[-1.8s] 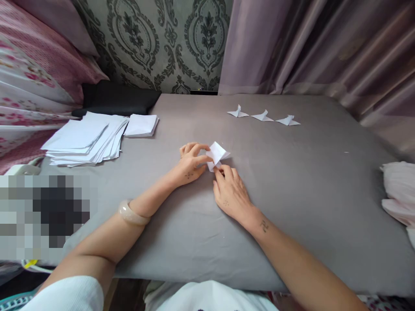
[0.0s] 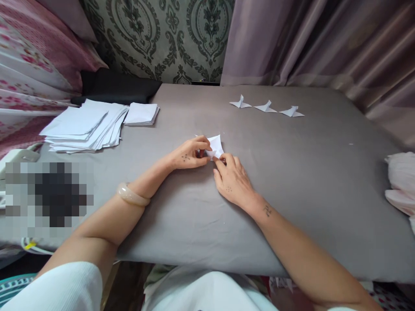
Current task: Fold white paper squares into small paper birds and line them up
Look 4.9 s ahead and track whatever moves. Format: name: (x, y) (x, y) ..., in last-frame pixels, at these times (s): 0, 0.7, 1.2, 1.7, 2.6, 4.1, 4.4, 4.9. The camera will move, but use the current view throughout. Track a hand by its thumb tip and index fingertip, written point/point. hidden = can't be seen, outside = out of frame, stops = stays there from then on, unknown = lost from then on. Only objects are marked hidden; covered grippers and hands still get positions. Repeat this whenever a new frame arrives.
left hand: (209, 157)/(212, 156) (215, 156)/(222, 142) (210, 160)/(213, 162) stops
right hand: (216, 170)/(213, 158) (220, 158)/(218, 158) (220, 159)/(219, 160) (228, 163)/(226, 156) (226, 161)/(222, 160) (236, 159)/(230, 159) (225, 161)/(220, 160) (227, 162)/(224, 165)

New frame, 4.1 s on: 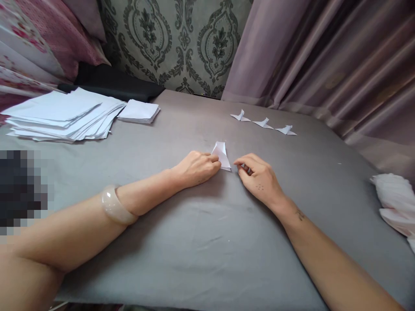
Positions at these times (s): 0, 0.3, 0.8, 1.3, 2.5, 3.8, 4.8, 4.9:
left hand: (217, 166)/(209, 170) (217, 166)/(210, 169) (211, 169)/(212, 171) (210, 168)/(217, 171) (206, 165)/(209, 170) (215, 173)/(211, 178) (221, 169)/(215, 172) (220, 169)/(215, 171)
right hand: (240, 167)/(233, 166) (229, 168)/(223, 167) (230, 170)/(225, 172) (232, 174)/(222, 169) (223, 163)/(227, 159) (234, 175)/(227, 174) (234, 174)/(234, 179) (237, 175)/(236, 179)

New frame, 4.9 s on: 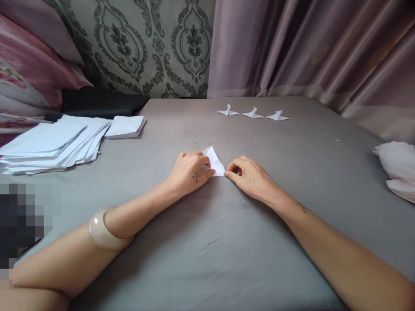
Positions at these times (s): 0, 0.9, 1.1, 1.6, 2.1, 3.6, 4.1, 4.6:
right hand: (229, 172)/(229, 176) (223, 176)/(212, 177) (221, 176)/(210, 178) (222, 177)/(209, 177) (223, 179)/(207, 178) (218, 171)/(214, 179) (232, 175)/(223, 180) (229, 166)/(227, 169)

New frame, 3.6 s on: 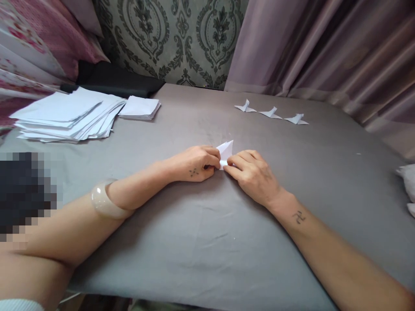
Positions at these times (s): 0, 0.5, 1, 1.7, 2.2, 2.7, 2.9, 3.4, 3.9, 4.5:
left hand: (212, 167)/(221, 173) (211, 168)/(228, 174) (212, 171)/(229, 175) (213, 162)/(221, 163) (217, 164)/(218, 172) (227, 167)/(217, 170) (228, 166)/(218, 167) (226, 164)/(217, 167) (226, 167)/(218, 166) (221, 168)/(219, 165)
right hand: (232, 167)/(225, 174) (245, 173)/(234, 177) (244, 163)/(240, 166) (234, 165)/(235, 167) (244, 165)/(238, 170) (237, 173)/(236, 173) (239, 169)/(237, 173) (241, 167)/(241, 173) (240, 171)/(231, 175) (239, 173)/(225, 173)

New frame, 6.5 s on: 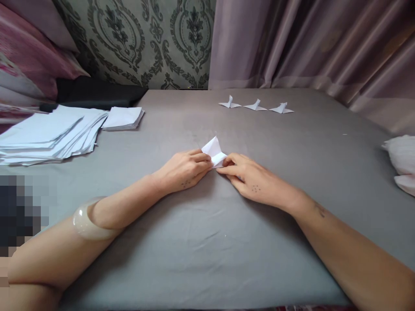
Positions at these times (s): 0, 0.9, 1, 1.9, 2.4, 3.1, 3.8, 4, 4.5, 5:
partly folded white paper: (214, 153) (214, 152) (214, 152) (215, 153) (212, 148) (203, 135) (212, 146) stops
left hand: (211, 169)/(213, 169) (210, 170)/(221, 169) (210, 170)/(222, 168) (207, 166)/(219, 165) (201, 152)/(209, 137) (197, 138)/(199, 139) (205, 146)/(208, 135) (201, 141)/(206, 134) (202, 144)/(204, 140) (203, 145)/(208, 145)
right hand: (231, 175)/(217, 180) (232, 165)/(225, 167) (235, 165)/(226, 167) (233, 161)/(232, 165) (228, 158)/(224, 160) (238, 142)/(241, 137) (227, 151)/(228, 137) (229, 149)/(231, 136) (230, 149)/(230, 140) (227, 154)/(224, 142)

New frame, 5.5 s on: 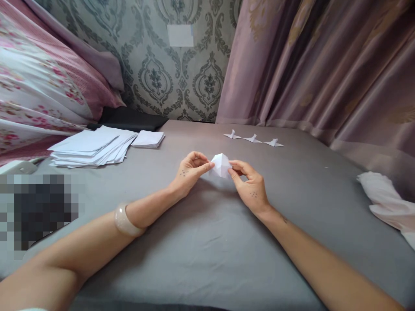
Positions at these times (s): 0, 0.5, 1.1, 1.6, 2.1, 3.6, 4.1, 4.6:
partly folded white paper: (220, 166) (224, 165) (223, 167) (221, 168) (222, 168) (219, 166) (223, 152) (219, 154)
left hand: (215, 164)/(210, 161) (216, 167)/(216, 163) (216, 168)/(217, 164) (216, 168)/(216, 167) (217, 169)/(218, 169) (215, 168)/(216, 166) (219, 152)/(218, 153) (216, 153)/(216, 152)
right hand: (231, 170)/(229, 163) (231, 169)/(231, 163) (230, 169)/(229, 167) (230, 169)/(229, 169) (230, 170)/(226, 170) (226, 169)/(224, 164) (229, 153)/(227, 152) (225, 156)/(222, 153)

